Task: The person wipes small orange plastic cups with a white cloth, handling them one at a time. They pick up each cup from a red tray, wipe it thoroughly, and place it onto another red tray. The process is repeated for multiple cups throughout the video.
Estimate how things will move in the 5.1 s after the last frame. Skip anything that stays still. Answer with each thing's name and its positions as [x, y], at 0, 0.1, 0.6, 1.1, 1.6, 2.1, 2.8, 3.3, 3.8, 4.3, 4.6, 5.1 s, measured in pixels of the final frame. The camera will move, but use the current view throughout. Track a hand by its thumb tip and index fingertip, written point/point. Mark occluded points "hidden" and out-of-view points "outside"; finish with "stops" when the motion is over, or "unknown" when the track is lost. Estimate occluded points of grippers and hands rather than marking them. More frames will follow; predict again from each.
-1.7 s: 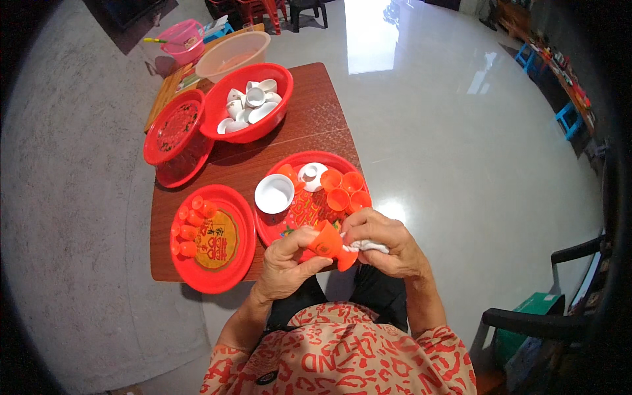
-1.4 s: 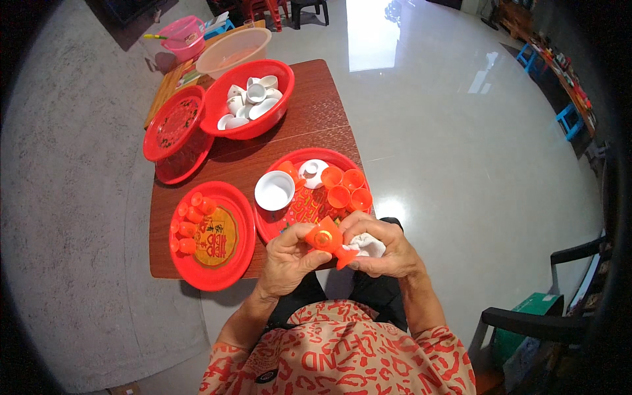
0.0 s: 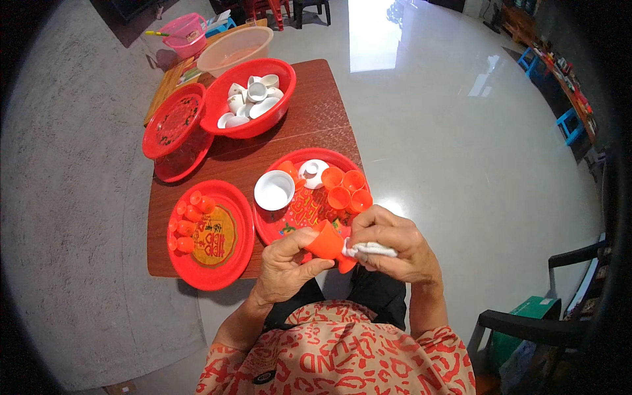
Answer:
small orange plastic stemmed cup: [330, 245] [330, 246] [329, 254] [332, 261] [331, 260] [317, 256] [303, 250] [310, 259] [294, 224] [297, 231] [296, 219] [304, 211]
white cloth: [370, 250] [370, 244] [368, 242] [359, 243] [353, 241] [344, 245] [326, 239] [319, 228] [319, 241] [326, 220] [322, 244] [323, 241]
left hand: [331, 266]/[329, 245] [330, 266]/[329, 245] [327, 274]/[326, 254] [329, 280]/[331, 256] [328, 277]/[330, 258] [308, 271]/[310, 244] [290, 253]/[306, 224] [293, 258]/[312, 225] [270, 236]/[300, 214] [277, 242]/[304, 208] [275, 231]/[304, 210] [287, 222]/[300, 206]
right hand: [361, 259]/[352, 247] [359, 253]/[352, 242] [357, 253]/[354, 237] [348, 255]/[344, 237] [345, 252]/[337, 235] [341, 255]/[326, 237] [334, 265]/[314, 232] [321, 252]/[304, 226] [311, 265]/[303, 236] [322, 247]/[321, 212] [321, 262]/[316, 232] [329, 255]/[320, 231]

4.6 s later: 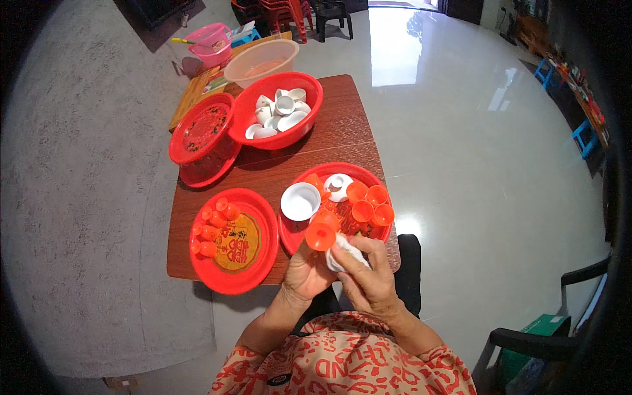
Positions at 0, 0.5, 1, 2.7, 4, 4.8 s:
small orange plastic stemmed cup: [322, 229] [329, 222] [328, 225] [298, 230] [218, 258] [210, 261]
white cloth: [346, 254] [347, 252] [364, 247] [347, 239] [362, 242] [362, 242]
left hand: [302, 240]/[329, 221] [313, 232]/[326, 217] [328, 238]/[325, 224] [301, 243]/[281, 224] [230, 264]/[213, 258] [251, 256]/[234, 243]
right hand: [343, 272]/[341, 242] [352, 264]/[345, 242] [361, 263]/[357, 243] [321, 235]/[321, 211] [238, 266]/[227, 250] [316, 265]/[309, 252]

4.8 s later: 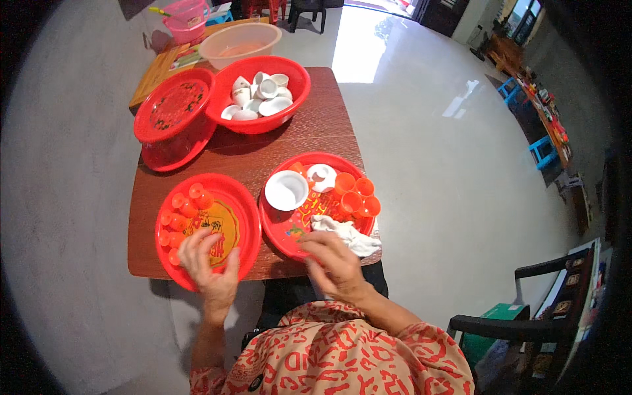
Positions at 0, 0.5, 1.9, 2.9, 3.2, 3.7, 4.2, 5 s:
small orange plastic stemmed cup: [350, 202] [350, 202] [313, 208] [323, 199] [323, 206] [334, 215] [341, 226] [344, 240]
white cloth: [348, 235] [346, 242] [356, 250] [348, 265] [350, 266] [353, 237] [359, 224] [362, 231]
left hand: [233, 251]/[216, 236] [348, 220]/[333, 196] [310, 225]/[313, 193] [308, 219]/[336, 194] [315, 226]/[332, 201] [321, 219]/[329, 202] [336, 233]/[332, 206] [351, 258]/[348, 224]
right hand: [310, 257]/[306, 244] [347, 250]/[356, 227] [360, 261]/[359, 242] [353, 273]/[351, 249] [352, 272]/[352, 247] [347, 246]/[366, 222] [355, 225]/[355, 211] [362, 244]/[360, 233]

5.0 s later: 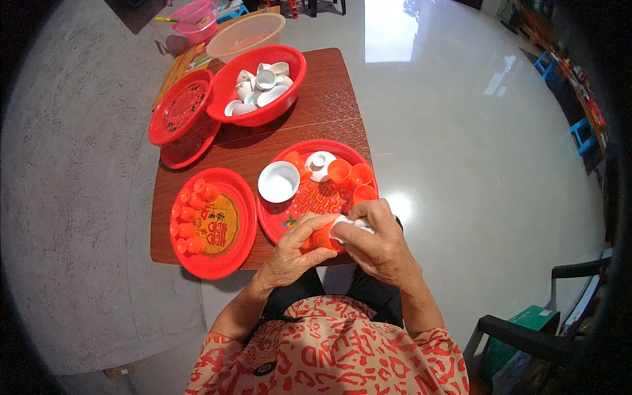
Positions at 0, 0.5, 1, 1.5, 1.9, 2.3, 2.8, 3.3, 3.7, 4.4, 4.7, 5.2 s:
small orange plastic stemmed cup: [323, 237] [324, 234] [317, 236] [319, 235] [316, 237] [317, 239] [317, 241] [319, 242] [319, 241] [318, 213] [319, 217] [319, 221]
white cloth: [352, 226] [355, 242] [342, 243] [345, 241] [345, 233] [345, 254] [346, 257] [348, 239] [349, 245] [334, 241] [344, 221] [342, 225]
left hand: [336, 256]/[336, 218] [333, 254]/[330, 218] [328, 257]/[326, 221] [328, 254]/[328, 221] [328, 257]/[326, 224] [327, 258]/[325, 225] [328, 260]/[323, 226] [329, 263]/[330, 229] [332, 263]/[331, 227] [305, 219]/[320, 192] stops
right hand: [346, 241]/[341, 230] [346, 248]/[340, 228] [350, 263]/[336, 241] [345, 262]/[330, 236] [342, 253]/[329, 233] [346, 263]/[329, 241] [354, 269]/[329, 246] [345, 257]/[331, 242] [355, 260]/[336, 241] [330, 254]/[330, 226] [337, 226]/[342, 201] [344, 234]/[339, 206]

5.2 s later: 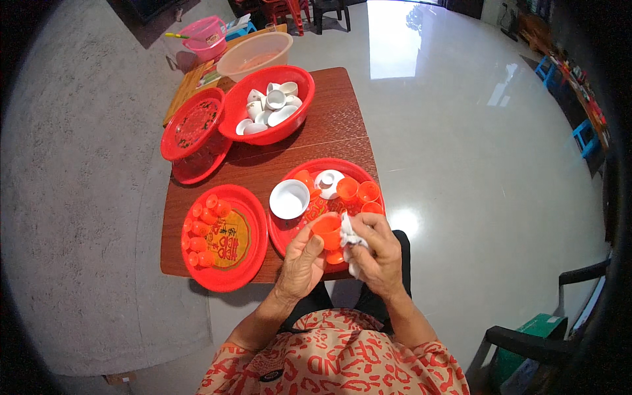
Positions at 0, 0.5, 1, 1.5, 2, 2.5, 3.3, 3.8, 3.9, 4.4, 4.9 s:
small orange plastic stemmed cup: [329, 236] [335, 239] [329, 246] [332, 243] [339, 250] [337, 252] [330, 239] [333, 240] [333, 240] [344, 253] [342, 262]
white cloth: [351, 240] [350, 234] [346, 244] [336, 253] [338, 231] [341, 238] [354, 234] [353, 253] [361, 248] [353, 238] [348, 243]
left hand: [317, 234]/[326, 210] [319, 238]/[325, 232] [335, 251]/[333, 247] [334, 255]/[337, 248] [338, 262]/[338, 253] [338, 262]/[334, 257] [330, 254]/[325, 245] [331, 255]/[327, 245] [332, 256]/[330, 246] [335, 265]/[337, 257] [330, 268]/[338, 260]
right hand: [353, 248]/[348, 222] [358, 247]/[350, 222] [350, 256]/[339, 238] [348, 262]/[337, 249] [351, 246]/[344, 233] [348, 248]/[341, 233] [359, 245]/[356, 231] [359, 264]/[355, 250] [362, 262]/[358, 245] [369, 255]/[360, 240] [358, 254]/[349, 240]

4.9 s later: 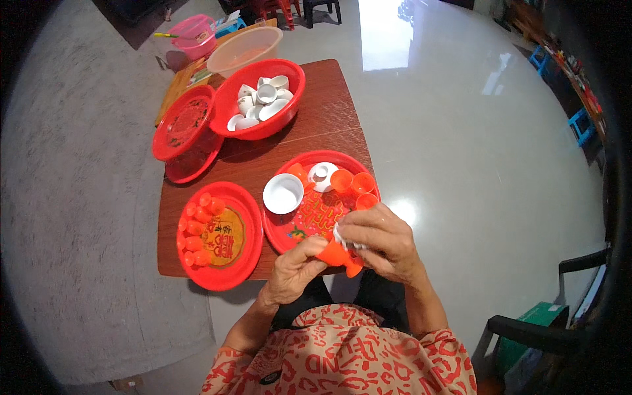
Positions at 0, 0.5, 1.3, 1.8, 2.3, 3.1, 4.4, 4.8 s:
small orange plastic stemmed cup: [338, 256] [335, 258] [338, 254] [325, 257] [322, 258] [320, 248] [316, 236] [311, 223]
white cloth: [343, 237] [346, 245] [344, 233] [348, 251] [354, 241] [347, 252] [339, 247] [351, 242]
left hand: [326, 263]/[334, 254] [329, 266]/[336, 255] [325, 264]/[334, 253] [310, 257]/[318, 247] [304, 259]/[312, 245] [301, 252]/[307, 238] [299, 244]/[306, 220] [298, 233]/[302, 216]
right hand: [353, 248]/[343, 233] [350, 255]/[340, 239] [355, 249]/[348, 233] [348, 254]/[334, 238] [356, 252]/[339, 233] [344, 265]/[332, 254] [338, 261]/[332, 220] [347, 258]/[347, 229]

